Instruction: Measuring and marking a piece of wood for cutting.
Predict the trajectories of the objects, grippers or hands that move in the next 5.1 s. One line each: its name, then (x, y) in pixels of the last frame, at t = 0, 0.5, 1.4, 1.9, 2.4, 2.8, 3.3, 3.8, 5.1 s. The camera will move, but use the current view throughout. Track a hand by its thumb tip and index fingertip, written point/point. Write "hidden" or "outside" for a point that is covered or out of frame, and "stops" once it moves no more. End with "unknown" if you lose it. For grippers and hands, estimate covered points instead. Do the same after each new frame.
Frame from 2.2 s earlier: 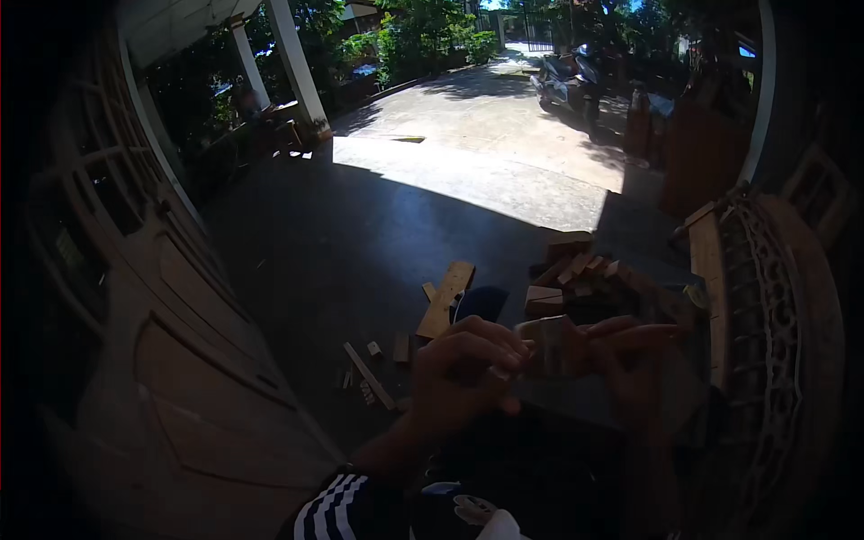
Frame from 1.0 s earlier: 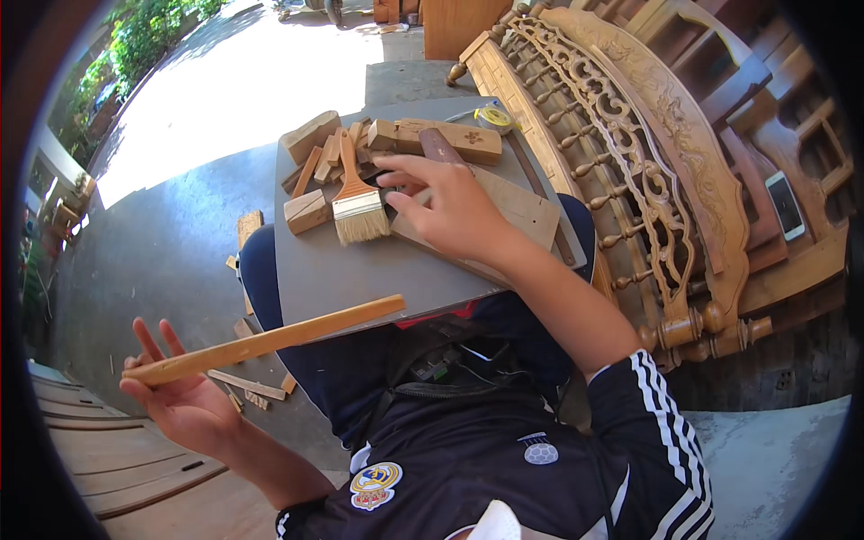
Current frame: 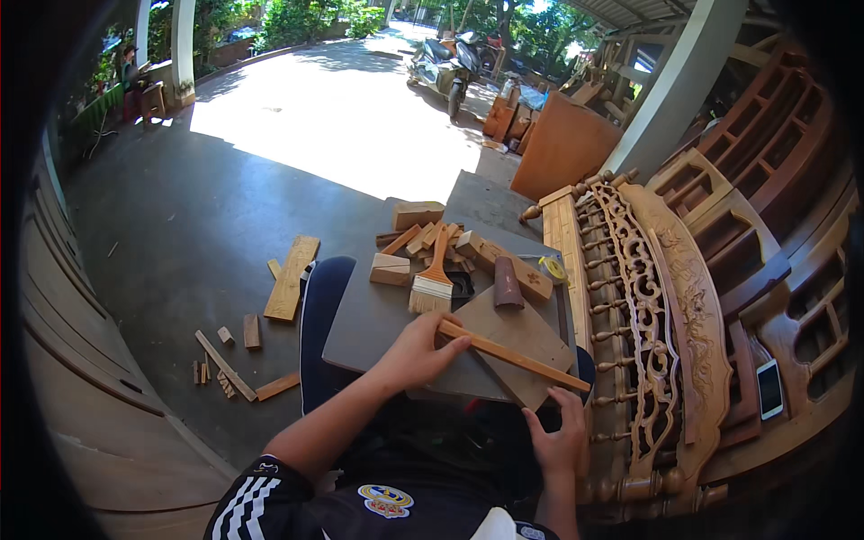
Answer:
long thin wooden stick: (513, 356) (508, 366) (503, 389) (503, 377) (508, 376) (510, 373) (508, 375) (502, 380) (498, 375)
flat rectangular plywood board: (516, 344) (495, 342) (486, 374) (493, 370) stops
left hand: (465, 333)/(452, 327) (442, 349)/(447, 330) (428, 402)/(429, 380) (433, 374)/(438, 356) (434, 375)/(441, 356) (436, 372)/(442, 354) (434, 374)/(440, 357) (422, 370)/(429, 355) (270, 266)/(283, 308)
right hand: (526, 413)/(550, 394) (518, 415)/(532, 410) (523, 430)/(546, 418) unknown

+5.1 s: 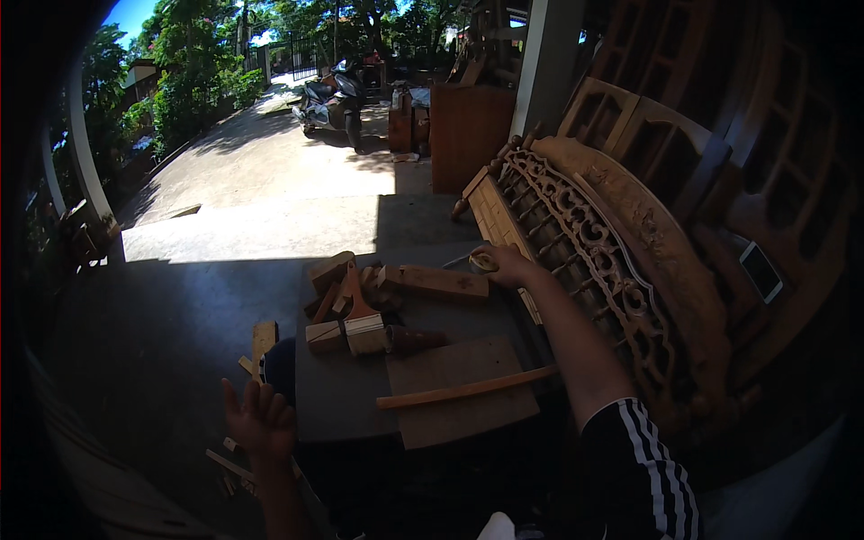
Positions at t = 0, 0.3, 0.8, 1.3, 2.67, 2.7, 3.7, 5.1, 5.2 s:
yellow tape measure: (483, 261) (496, 251) (453, 418) (461, 453) (579, 358) (581, 358) (581, 356) (569, 350) (569, 349)
left hand: (222, 378)/(248, 411) (246, 377)/(266, 406) (357, 411)/(381, 395) (423, 456)/(427, 442) (370, 403)/(365, 401) (371, 403)/(366, 401) (379, 400)/(378, 396) stops
right hand: (487, 277)/(473, 256) (491, 271)/(487, 242) (489, 458)/(448, 378) (480, 483)/(440, 418) (590, 355)/(595, 337) (589, 356)/(594, 338) (593, 354)/(596, 331) (589, 344)/(589, 331) (589, 343)/(589, 330)

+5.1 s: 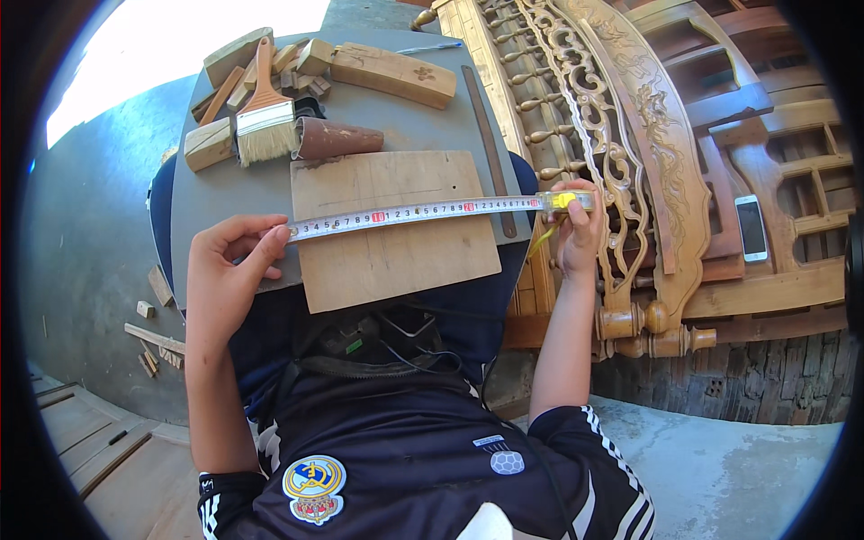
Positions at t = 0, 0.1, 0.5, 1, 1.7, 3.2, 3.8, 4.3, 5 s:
long thin wooden stick: (412, 207) (413, 206) (413, 207) (363, 224) (338, 231) stops
yellow tape measure: (570, 201) (570, 200) (568, 199) (544, 221) (525, 231) (424, 323) stops
blue and clear ballpoint pen: (429, 49) (429, 49) (429, 49) (429, 49) (429, 49) (466, 68) (375, 113) (340, 170) (359, 185)
left hand: (283, 231)/(283, 223) (285, 229)/(284, 222) (284, 236)/(283, 226) (227, 248)/(223, 228) (303, 301)/(293, 248) (357, 291)/(346, 245) (359, 300)/(352, 250) (356, 299)/(348, 248) (358, 307)/(349, 249)
right hand: (572, 199)/(571, 183) (572, 198)/(571, 182) (566, 199)/(572, 185) (527, 231)/(545, 205) (496, 250)/(533, 189) (468, 69)/(468, 62) (422, 107)/(434, 116) (353, 151)/(338, 133) (313, 215)/(333, 206)

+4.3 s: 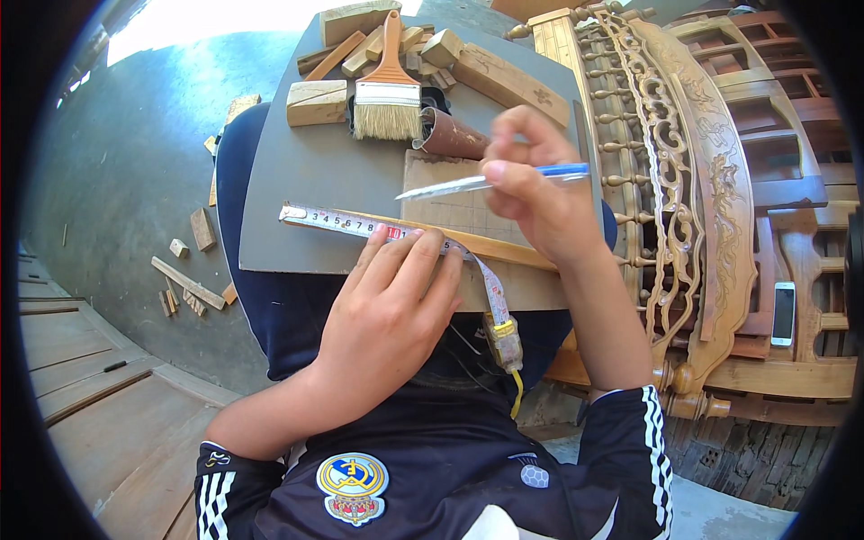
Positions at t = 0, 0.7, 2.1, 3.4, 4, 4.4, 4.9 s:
yellow tape measure: (505, 343) (505, 343) (505, 343) (537, 270) (596, 277) (619, 279) (609, 289)
blue and clear ballpoint pen: (493, 181) (484, 193) (556, 353) (622, 299) (636, 299) (656, 303) (703, 306)
left hand: (443, 305)/(453, 254) (443, 313)/(453, 254) (425, 300)/(447, 252) (427, 309)/(481, 252) (425, 299)/(477, 247) (429, 300)/(475, 248) (429, 310)/(480, 249)
right hand: (502, 164)/(488, 140) (424, 210)/(444, 207) (497, 385)/(540, 351) (555, 294)/(589, 276) (575, 293)/(605, 260) (604, 292)/(630, 266) (652, 273)/(673, 237)

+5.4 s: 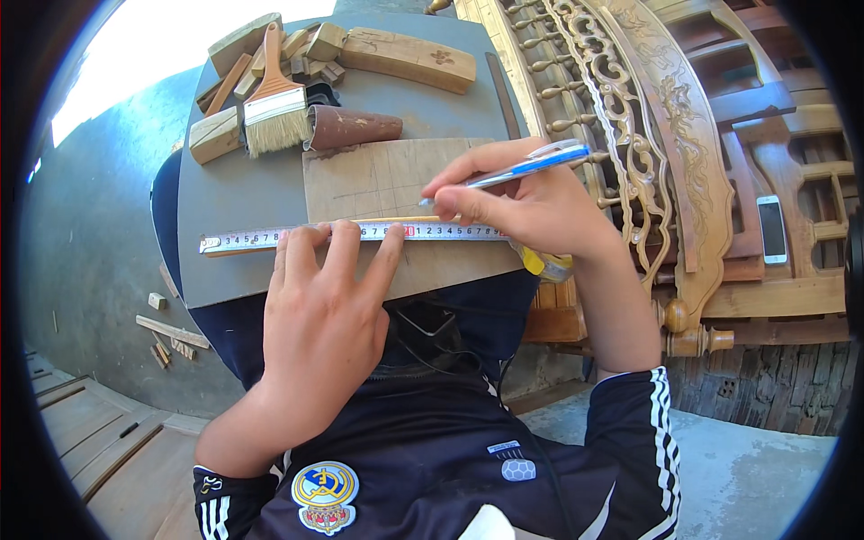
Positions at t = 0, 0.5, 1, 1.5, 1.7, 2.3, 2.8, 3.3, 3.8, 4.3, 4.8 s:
yellow tape measure: (545, 261) (545, 261) (545, 261) (545, 261) (545, 261) (528, 273) (560, 223) (557, 217) (557, 196) (552, 195) (548, 196)
blue and clear ballpoint pen: (506, 174) (471, 170) (474, 171) (471, 173) (507, 146) (561, 281) (604, 234) (606, 228) (613, 221) (601, 225) (592, 209)
left hand: (354, 302)/(396, 229) (363, 302)/(392, 233) (353, 302)/(398, 227) (362, 302)/(391, 234) (356, 302)/(395, 230) (349, 302)/(395, 229) (350, 303)/(389, 230) (351, 302)/(395, 224) (388, 277)/(393, 214) (373, 247)/(362, 229) (338, 269)/(356, 213)
right hand: (440, 200)/(439, 193) (423, 213)/(427, 204) (422, 212)/(426, 203) (422, 209)/(426, 202) (449, 177)/(454, 175) (506, 293)/(537, 262) (559, 238)/(567, 199) (556, 237)/(566, 195) (575, 214)/(578, 178) (572, 214)/(571, 182) (558, 212)/(561, 180)

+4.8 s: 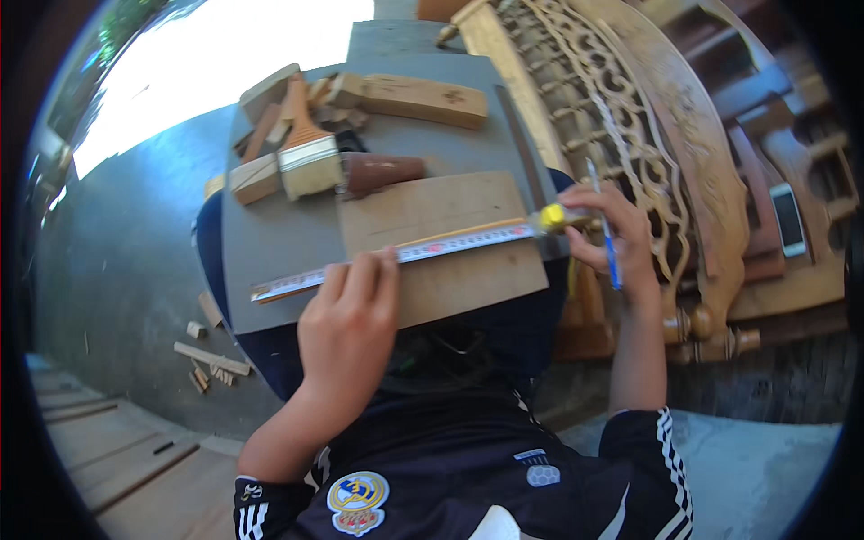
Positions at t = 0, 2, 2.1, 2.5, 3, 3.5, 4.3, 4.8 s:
blue and clear ballpoint pen: (605, 227) (603, 235) (600, 234) (601, 227) (602, 228) (595, 236) (590, 222) (587, 220)
left hand: (375, 298)/(389, 247) (503, 239)/(496, 223) (507, 240)/(501, 225) (518, 236)/(507, 227) (518, 235)/(512, 220) (523, 234)/(513, 223) (520, 227)/(509, 220) (521, 226)/(511, 218)
right hand: (574, 232)/(573, 203) (586, 225)/(574, 188) (586, 224)/(574, 187) (586, 221)/(573, 185) (585, 222)/(571, 185) stops

